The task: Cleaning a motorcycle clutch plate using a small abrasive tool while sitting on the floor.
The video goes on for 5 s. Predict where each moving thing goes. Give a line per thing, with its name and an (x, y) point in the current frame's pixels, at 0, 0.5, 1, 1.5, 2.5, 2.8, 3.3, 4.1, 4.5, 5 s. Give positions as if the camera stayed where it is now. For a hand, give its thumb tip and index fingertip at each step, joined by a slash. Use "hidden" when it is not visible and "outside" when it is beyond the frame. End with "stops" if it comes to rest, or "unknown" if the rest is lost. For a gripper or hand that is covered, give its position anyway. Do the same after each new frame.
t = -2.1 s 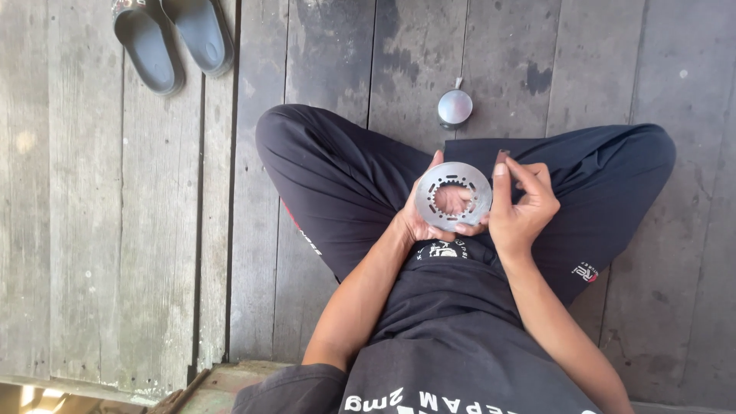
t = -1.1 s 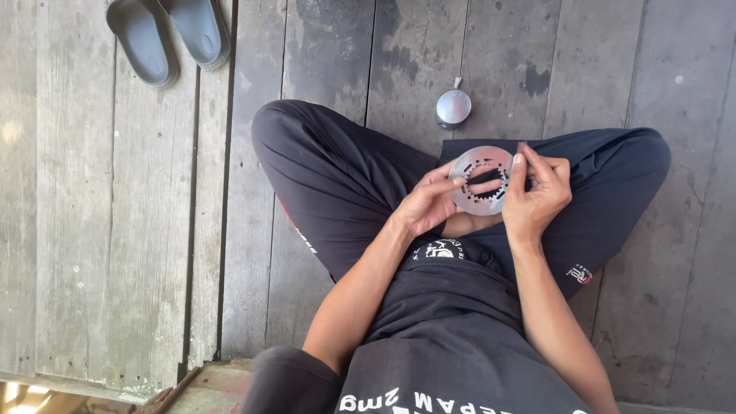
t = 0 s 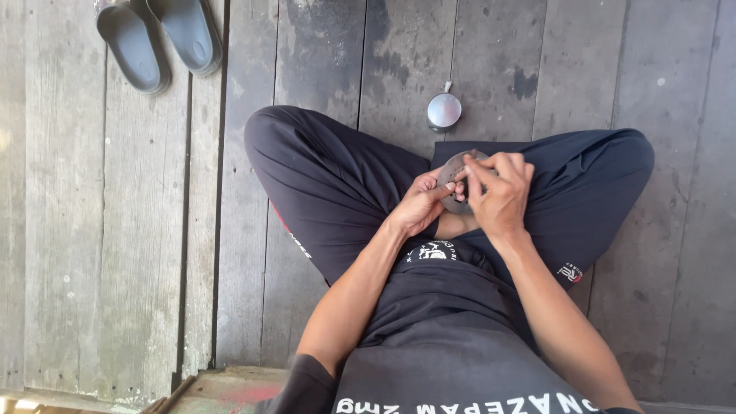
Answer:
round metal clutch plate: (465, 182) (464, 188) (464, 188) (463, 185) (449, 184) (439, 184) (446, 192) (443, 193) (439, 182) (445, 173)
small piece of dark sandpaper: (471, 155) (470, 154) (471, 154) (472, 156) (473, 162) (468, 162) (466, 179) (459, 169) (466, 178) (483, 155)
left hand: (456, 183)/(464, 168) (458, 187)/(465, 173) (458, 188)/(465, 170) (457, 184)/(463, 166) (446, 178)/(454, 164) (426, 160)/(436, 163) (430, 158)/(454, 176) (434, 161)/(452, 182) (421, 152)/(447, 167) (414, 151)/(431, 150)
right hand: (464, 168)/(460, 160) (463, 167)/(460, 160) (467, 166)/(462, 157) (463, 169)/(459, 163) (464, 172)/(465, 163) (459, 171)/(462, 161) (461, 182)/(459, 176) (457, 179)/(456, 171) (463, 186)/(461, 179) (482, 162)/(486, 154)

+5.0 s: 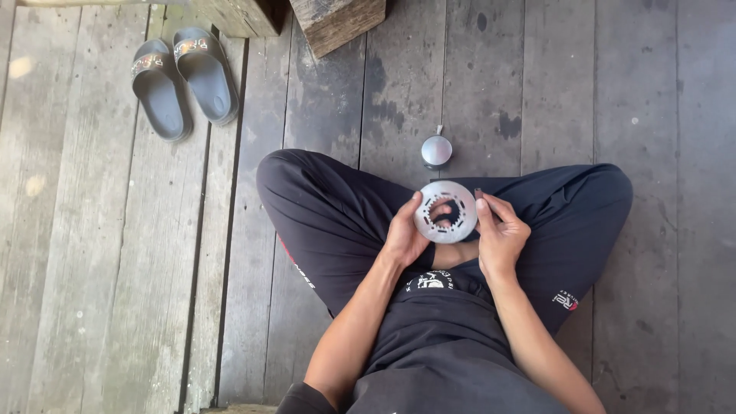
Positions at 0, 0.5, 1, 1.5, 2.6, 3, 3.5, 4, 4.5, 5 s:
round metal clutch plate: (445, 212) (459, 228) (456, 212) (451, 212) stops
small piece of dark sandpaper: (478, 194) (457, 185) (465, 191) (453, 187) (442, 194) (450, 188) (439, 193) (450, 189) stops
left hand: (415, 192)/(431, 191) (450, 222)/(459, 211) (440, 214)/(441, 201) (436, 207)/(443, 191) stops
right hand: (478, 200)/(480, 194) (456, 193)/(457, 188) (465, 197)/(465, 191) (449, 197)/(448, 188) (449, 196)/(443, 190) (451, 196)/(446, 192) (446, 199)/(439, 193) (449, 202)/(441, 196) (451, 203)/(446, 197) (443, 201)/(437, 197)

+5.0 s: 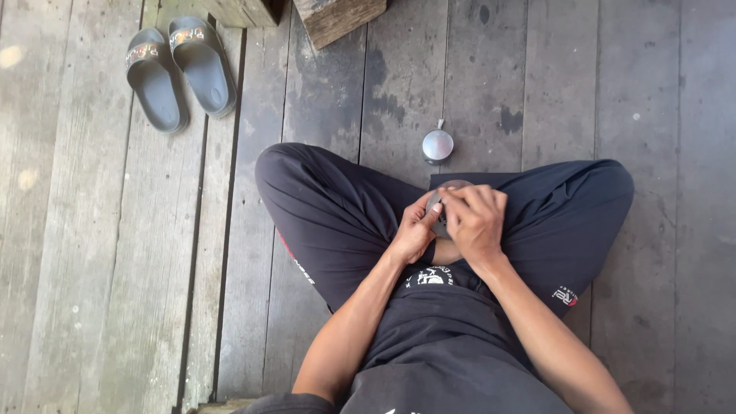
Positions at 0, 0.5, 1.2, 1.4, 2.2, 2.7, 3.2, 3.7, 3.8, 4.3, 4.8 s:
round metal clutch plate: (449, 207) (450, 206) (452, 218) (461, 232) (469, 257) (465, 257) (468, 272) (469, 273) (471, 278) (480, 268) (483, 274)
small piece of dark sandpaper: (446, 187) (447, 183) (461, 203) (484, 197) (468, 221) (460, 227) (466, 235) (477, 232) (450, 241) (496, 242) (568, 252)
left hand: (439, 203)/(446, 189) (441, 205)/(445, 189) (438, 214)/(451, 175) (462, 249)/(466, 177) (425, 223)/(495, 203) (426, 224)/(492, 202) (426, 226)/(505, 221) (425, 231)/(503, 222) (439, 230)/(507, 229) (440, 220)/(515, 219) (437, 214)/(524, 239)
right hand: (444, 196)/(438, 192) (444, 193)/(439, 187) (458, 212)/(459, 202) (482, 209)/(483, 199) (478, 243)/(467, 219) (479, 262)/(456, 228) (494, 257)/(470, 231) (501, 256)/(476, 234) (482, 271)/(459, 242) (511, 259)/(509, 245) (571, 266)/(583, 255)

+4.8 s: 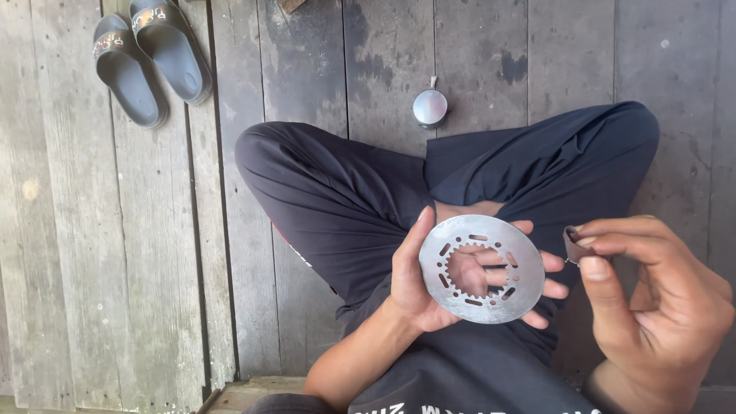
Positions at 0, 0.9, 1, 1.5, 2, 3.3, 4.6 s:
round metal clutch plate: (481, 269) (460, 254) (460, 256) (459, 256) (457, 253) (455, 250) (446, 248)
small piece of dark sandpaper: (576, 244) (507, 226) (492, 224) (461, 218) (480, 237) (458, 217) (452, 209)
left hand: (427, 205)/(527, 226) (392, 239)/(470, 190) (401, 241)/(474, 192) (405, 245)/(469, 194) (406, 239)/(467, 189) (417, 230)/(470, 190) (421, 229)/(467, 193)
right hand: (580, 261)/(594, 248) (506, 245)/(512, 231) (500, 234)/(514, 207) (472, 239)/(475, 222) (490, 247)/(489, 240) (468, 248)/(447, 224) (455, 260)/(452, 220)

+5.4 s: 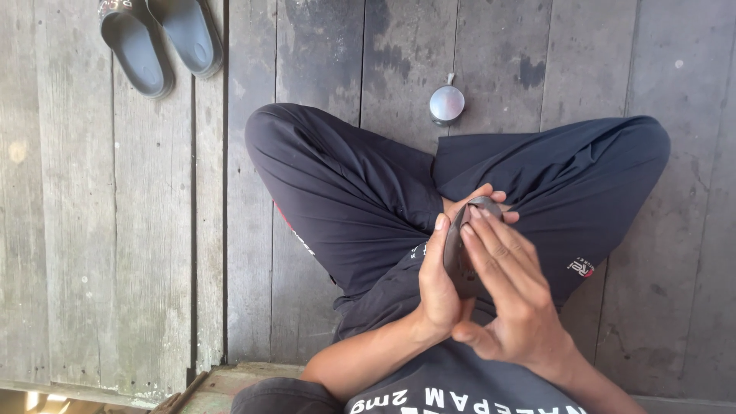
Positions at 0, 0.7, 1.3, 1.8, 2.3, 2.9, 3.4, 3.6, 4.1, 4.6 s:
round metal clutch plate: (469, 247) (473, 239) (468, 234) (469, 239) (470, 242) (469, 232) (457, 235) (449, 225) (462, 205) (456, 210)
small piece of dark sandpaper: (470, 212) (463, 219) (456, 225) hidden hidden (459, 231) (458, 224) (450, 228) (451, 203) (451, 205)
left hand: (443, 217)/(491, 189) (443, 212)/(493, 188) (442, 206)/(487, 182) (443, 208)/(489, 184) (451, 217)/(494, 192) (447, 211)/(485, 183) (440, 210)/(474, 183) (428, 204)/(460, 183) (436, 186)/(473, 166) (441, 190)/(470, 174)
right hand: (453, 324)/(467, 227) (459, 360)/(450, 244) (467, 274)/(449, 246) (451, 293)/(454, 244) (456, 347)/(460, 239) (452, 366)/(449, 244) (442, 348)/(444, 236) (435, 336)/(439, 234) (409, 296)/(442, 213) (422, 265)/(455, 202)

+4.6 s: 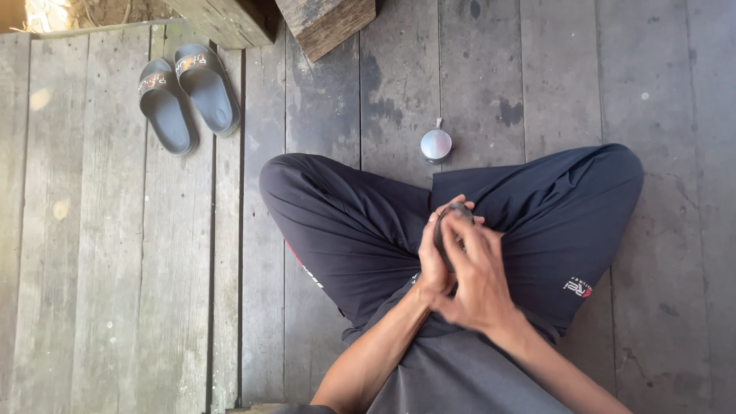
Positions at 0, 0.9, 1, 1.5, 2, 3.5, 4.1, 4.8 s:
small piece of dark sandpaper: (441, 223) (441, 226) (453, 205) (458, 205) (460, 199) (450, 200) (437, 220) (437, 205)
left hand: (438, 217)/(463, 201) (434, 214)/(459, 195) (442, 218)/(467, 201) (444, 220)/(467, 203) (441, 214)/(462, 198) (432, 213)/(460, 197) (430, 204)/(463, 192) (435, 209)/(469, 196)
right hand: (422, 281)/(447, 223) (419, 306)/(434, 230) (431, 285)/(448, 220) (426, 282)/(446, 223) (427, 279)/(449, 219) (417, 290)/(433, 227) (411, 296)/(437, 226) (410, 294)/(434, 223)

